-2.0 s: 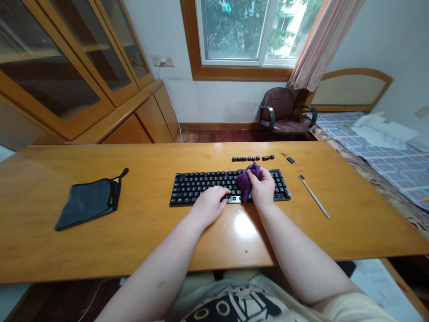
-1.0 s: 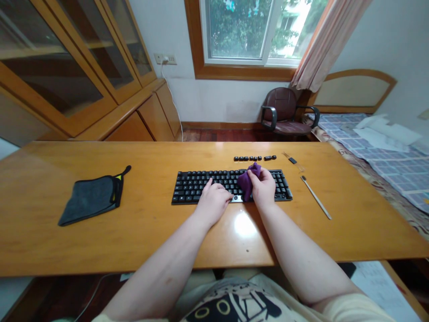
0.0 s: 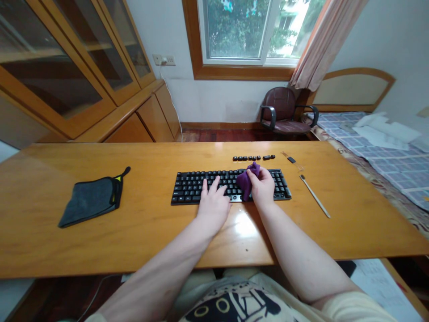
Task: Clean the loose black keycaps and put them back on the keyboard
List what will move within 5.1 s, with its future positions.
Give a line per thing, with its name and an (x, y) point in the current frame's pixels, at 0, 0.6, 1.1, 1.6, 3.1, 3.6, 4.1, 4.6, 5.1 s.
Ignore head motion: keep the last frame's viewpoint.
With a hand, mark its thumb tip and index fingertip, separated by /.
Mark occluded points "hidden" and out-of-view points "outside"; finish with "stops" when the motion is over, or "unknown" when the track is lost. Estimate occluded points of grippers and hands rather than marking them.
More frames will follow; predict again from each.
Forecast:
purple cleaning cloth: (246, 182) (246, 180) (245, 179) (236, 183) (230, 191) (229, 196) (231, 199) (230, 198) (232, 193)
black keycap: (235, 159) (235, 159) (235, 154) (224, 180) (227, 179) (228, 182) (230, 184) (229, 183) (227, 181)
left hand: (231, 203)/(231, 203) (232, 161)/(233, 156) (234, 160)/(233, 157) (225, 185)/(226, 179) (226, 184)/(226, 178) (226, 185)/(227, 180) (227, 188)/(229, 183) (228, 187)/(229, 182) (230, 187)/(230, 178)
right hand: (249, 170)/(250, 169) (250, 169)/(251, 169) (251, 170)/(248, 167) (240, 175)/(237, 172) (233, 185)/(235, 174) (233, 189)/(228, 177) (231, 190)/(230, 184) (231, 187)/(232, 184) (236, 181)/(234, 178)

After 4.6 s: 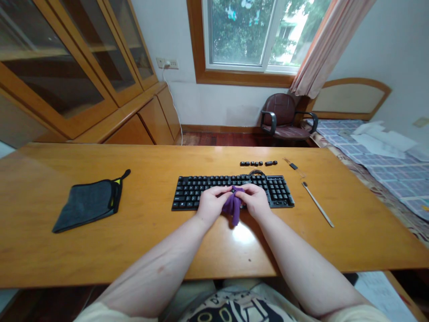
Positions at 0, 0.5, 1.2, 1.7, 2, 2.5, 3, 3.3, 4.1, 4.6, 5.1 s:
purple cleaning cloth: (233, 205) (236, 200) (232, 199) (231, 205) (234, 202) (235, 201) (235, 195) (237, 204) (234, 202) (245, 198) (242, 203)
left hand: (231, 193)/(232, 188) (233, 194)/(233, 184) (230, 191)/(233, 185) (231, 194)/(230, 186) (231, 193)/(229, 185) (233, 194)/(230, 185) (228, 191)/(224, 180) (228, 200)/(234, 184) (228, 200)/(235, 188) (230, 191)/(229, 183) (233, 193)/(233, 185)
right hand: (235, 193)/(235, 191) (239, 188)/(237, 184) (237, 191)/(233, 181) (235, 196)/(234, 190) (236, 192)/(235, 189) (237, 190)/(236, 189) (240, 187)/(238, 182) (231, 196)/(229, 186) (234, 192)/(233, 191) (243, 186)/(242, 183) (236, 193)/(236, 188)

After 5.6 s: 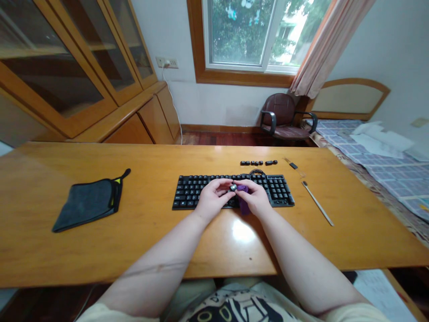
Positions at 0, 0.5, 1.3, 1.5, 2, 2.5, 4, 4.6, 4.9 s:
purple cleaning cloth: (243, 200) (247, 191) (244, 203) (244, 203) (244, 203) (241, 203) (239, 196) (243, 193) (244, 195)
black keycap: (233, 188) (239, 188) (233, 202) (233, 203) (236, 203) hidden hidden hidden hidden
black keycap: (243, 163) (243, 163) (243, 163) (243, 163) (243, 163) (243, 163) (228, 187) (235, 189) (233, 189)
left hand: (234, 193)/(231, 183) (231, 193)/(231, 180) (237, 210)/(236, 200) (237, 207)/(237, 203) (237, 204)/(236, 203) (235, 204)/(237, 200) (231, 190)/(232, 185) (235, 193)/(234, 187) (235, 195)/(235, 188)
right hand: (236, 191)/(234, 184) (244, 194)/(240, 189) (242, 205)/(240, 203) (242, 205)/(240, 204) (243, 204)/(240, 203) (241, 204)/(237, 205) (234, 196)/(229, 188) (248, 181)/(248, 180) (247, 178)/(248, 178)

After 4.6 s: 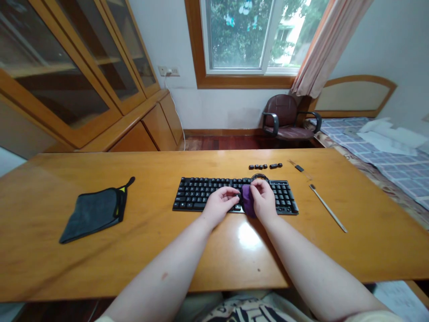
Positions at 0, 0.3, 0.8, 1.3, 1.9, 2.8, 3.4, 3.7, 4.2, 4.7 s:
purple cleaning cloth: (248, 199) (249, 201) (237, 199) (236, 203) (234, 205) (237, 202) (237, 205) (235, 203) stops
black keycap: (239, 195) (237, 195) (232, 190) (233, 192) (235, 193) (234, 191) (235, 193) (236, 192) (234, 191) hidden
left hand: (239, 199)/(238, 193) (240, 201)/(239, 194) (235, 195)/(230, 187) (236, 196)/(231, 190) (235, 196)/(233, 191) (237, 196)/(233, 189) (236, 195)/(234, 190) (235, 194)/(234, 189) (235, 195)/(233, 187) (231, 197)/(234, 193)
right hand: (252, 186)/(252, 185) (251, 183)/(252, 183) (240, 196)/(238, 185) (239, 196)/(235, 186) (238, 197)/(237, 192) (240, 194)/(238, 188) (239, 196)/(238, 194) (239, 195)/(236, 191) (241, 192)/(238, 190) (237, 195)/(234, 189)

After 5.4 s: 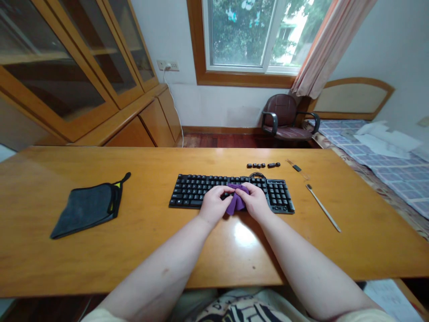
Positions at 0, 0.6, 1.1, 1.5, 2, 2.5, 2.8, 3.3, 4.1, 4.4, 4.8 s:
purple cleaning cloth: (237, 199) (240, 202) (242, 197) (247, 191) (247, 201) (242, 202) (242, 203) (242, 203) (241, 202) (257, 212) (249, 196)
black keycap: hidden (228, 188) (232, 193) (238, 190) (239, 204) (236, 204) (236, 204) (236, 204) (235, 204) (241, 191) (238, 201)
left hand: (231, 196)/(234, 192) (231, 191)/(225, 187) (230, 198)/(230, 200) (238, 212)/(237, 184) (237, 213)/(232, 186) (233, 209)/(228, 184) stops
right hand: (236, 190)/(235, 192) (244, 191)/(238, 189) (231, 199)/(232, 192) (239, 192)/(239, 184) (242, 207)/(239, 201) (239, 206)/(235, 202) (237, 205)/(233, 201) (236, 205)/(233, 202) (237, 203)/(234, 200) (242, 193)/(240, 190) (240, 200)/(239, 196)

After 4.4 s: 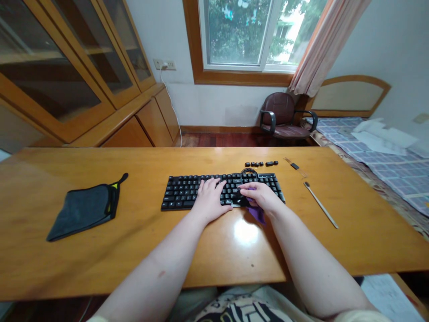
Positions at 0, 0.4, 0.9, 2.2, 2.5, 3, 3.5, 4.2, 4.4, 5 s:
purple cleaning cloth: (255, 210) (247, 195) (243, 199) (244, 197) (255, 188) hidden hidden (251, 218) (246, 198) (239, 194)
black keycap: (239, 190) (236, 200) (234, 202) (235, 204) (235, 203) (235, 203) (235, 203) hidden hidden hidden
black keycap: (248, 165) (248, 165) (248, 165) (248, 165) (248, 165) (248, 165) (247, 164) (234, 195) (234, 192) (230, 187)
left hand: (231, 208)/(226, 182) (231, 209)/(226, 182) (231, 208)/(226, 183) (232, 200)/(227, 183) (227, 191)/(225, 184) (227, 192)/(225, 184) (226, 193)/(226, 184) (233, 199)/(242, 190) (232, 197)/(236, 191) (231, 192)/(231, 186)
right hand: (240, 192)/(238, 188) (238, 198)/(238, 195) (236, 203)/(235, 199) (238, 202)/(240, 198) (246, 184)/(246, 186) (256, 164)/(256, 162) (249, 166)/(247, 163) (235, 196)/(235, 193) (248, 189)/(244, 182) (247, 184)/(243, 178)

